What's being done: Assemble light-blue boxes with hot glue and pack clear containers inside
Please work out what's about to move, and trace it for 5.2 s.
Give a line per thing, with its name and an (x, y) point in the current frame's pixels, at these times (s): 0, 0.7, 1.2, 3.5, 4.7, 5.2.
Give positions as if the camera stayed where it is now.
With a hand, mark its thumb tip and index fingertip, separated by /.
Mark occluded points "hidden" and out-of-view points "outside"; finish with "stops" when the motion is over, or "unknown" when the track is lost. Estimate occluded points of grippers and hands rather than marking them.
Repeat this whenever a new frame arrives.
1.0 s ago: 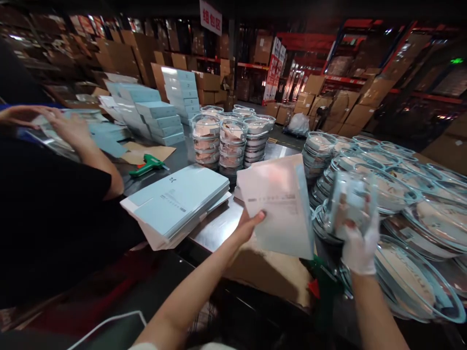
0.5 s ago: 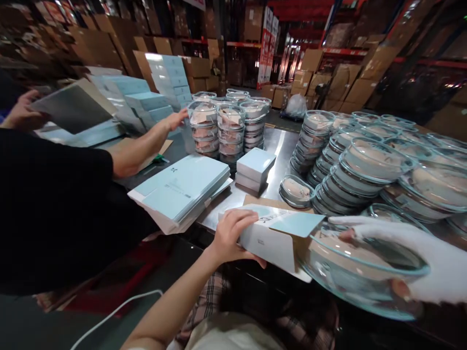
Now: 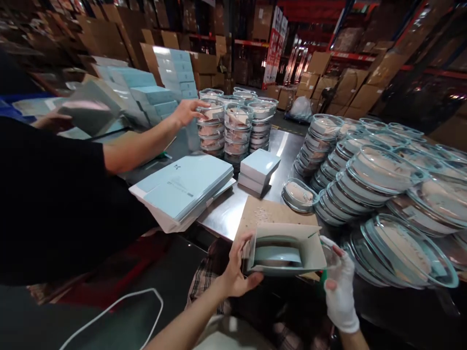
light-blue cardboard box: (285, 253) (279, 248) (271, 274) (277, 281) (272, 285) (274, 157)
green hot glue gun: (326, 259) (326, 259) (328, 254) (322, 255) (315, 247) (315, 247)
left hand: (261, 278)/(255, 239) (260, 280)/(261, 250) (257, 275)/(251, 258) (268, 269)/(263, 257) (265, 257)/(261, 254) (208, 217)/(205, 233)
right hand: (335, 277)/(337, 244) (335, 264)/(333, 269) (335, 267)/(332, 273) (327, 252)/(329, 259) (297, 264)/(299, 260) (282, 166)/(290, 162)

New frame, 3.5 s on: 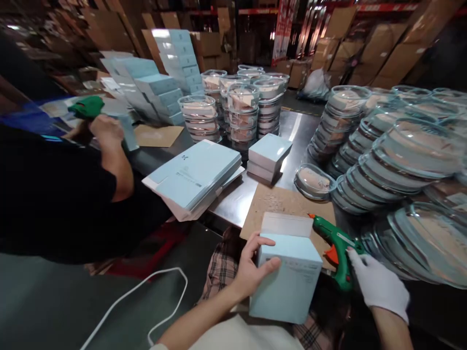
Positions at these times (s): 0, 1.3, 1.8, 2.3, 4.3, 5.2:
light-blue cardboard box: (286, 272) (281, 277) (286, 140) hidden (270, 137) (270, 137)
green hot glue gun: (337, 245) (329, 237) (329, 237) (329, 237) (329, 237) (367, 249)
light-blue cardboard box: (193, 173) (193, 173) (193, 173) (192, 167) (296, 274) (277, 274)
left hand: (277, 259)/(272, 246) (273, 248)/(270, 244) (212, 207)/(211, 222) (199, 160)/(186, 149) (275, 301)/(274, 270) (275, 260)/(270, 248)
right hand: (342, 242)/(345, 249) (309, 255)/(311, 251) (293, 150)/(302, 144) unknown

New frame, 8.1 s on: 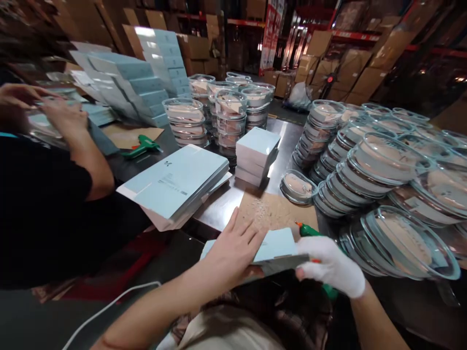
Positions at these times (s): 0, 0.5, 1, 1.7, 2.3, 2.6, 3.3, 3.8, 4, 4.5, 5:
green hot glue gun: (310, 233) (310, 233) (310, 233) (310, 233) (310, 233) (322, 248) (339, 267) (304, 290) (311, 274) (325, 247) (323, 246)
light-blue cardboard box: (266, 251) (245, 239) (243, 228) (282, 243) (269, 241) (270, 240) (270, 281) (273, 287) (271, 283) (271, 286) (278, 300)
clear oval container: (298, 186) (294, 183) (290, 198) (276, 245) hidden hidden hidden hidden hidden hidden hidden
left hand: (262, 276)/(269, 230) (234, 275)/(212, 224) (255, 258)/(240, 202) (244, 278)/(249, 250) (247, 279)/(250, 246) (251, 264)/(250, 245) (267, 262)/(264, 253) (276, 270)/(273, 260) (274, 272)/(271, 261) (264, 268)/(260, 256) (261, 264)/(253, 245)
right hand: (297, 251)/(293, 251) (290, 188)/(296, 175) unknown

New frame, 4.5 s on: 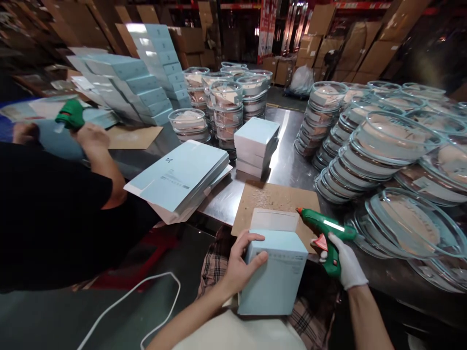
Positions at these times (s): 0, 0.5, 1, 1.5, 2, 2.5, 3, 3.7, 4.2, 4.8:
light-blue cardboard box: (272, 267) (278, 279) (270, 278) (285, 206) (283, 160) stops
light-blue cardboard box: (178, 175) (178, 175) (178, 175) (178, 175) (178, 175) (178, 175) (178, 175) (178, 175) (187, 170) (260, 260)
left hand: (266, 252)/(263, 242) (262, 248)/(256, 231) (262, 250)/(264, 248) (248, 199)/(237, 184) (251, 151)/(241, 151) (258, 152)/(247, 145) (250, 143)/(241, 137) (257, 156)/(242, 145) (179, 161)/(163, 157) (253, 265)/(238, 243)

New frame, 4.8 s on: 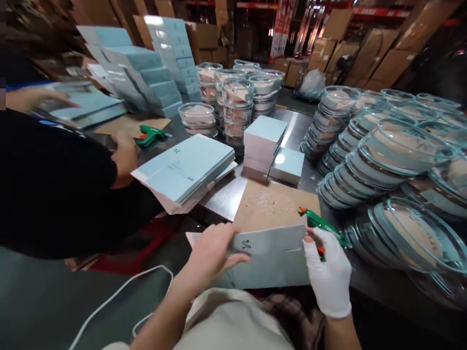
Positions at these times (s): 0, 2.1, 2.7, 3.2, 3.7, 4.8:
green hot glue gun: (321, 227) (346, 235) (342, 251) (338, 266) (321, 227) (357, 277)
light-blue cardboard box: (259, 257) (267, 260) (276, 272) (273, 262) (276, 267) (264, 246)
left hand: (251, 260)/(238, 238) (260, 258)/(257, 246) (283, 263)/(279, 250) (270, 258)/(265, 244) (269, 262)/(265, 247) (220, 227)/(221, 222)
right hand: (306, 237)/(305, 230) (328, 254)/(333, 257) unknown

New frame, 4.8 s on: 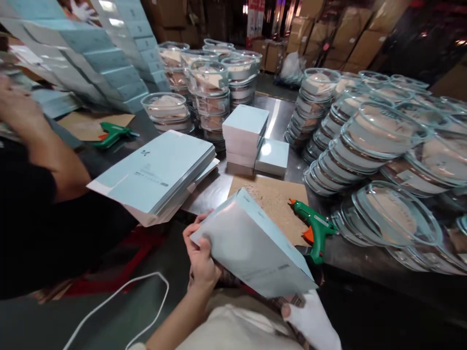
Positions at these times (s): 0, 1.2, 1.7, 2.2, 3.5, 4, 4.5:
green hot glue gun: (315, 224) (315, 224) (315, 224) (315, 224) (340, 246) (297, 265) (319, 230)
light-blue cardboard box: (254, 246) (291, 249) (296, 229) (282, 238) (267, 256) (267, 261) (264, 250)
clear oval container: (400, 214) outside (303, 228) (280, 241) hidden hidden hidden
left hand: (202, 236)/(205, 229) (282, 284)/(263, 231) (266, 272)/(257, 221) (251, 269)/(260, 237) (266, 251)/(262, 241) (274, 255)/(269, 244) (259, 246)/(255, 235)
right hand: (295, 292)/(286, 273) outside (403, 319)/(355, 235) unknown

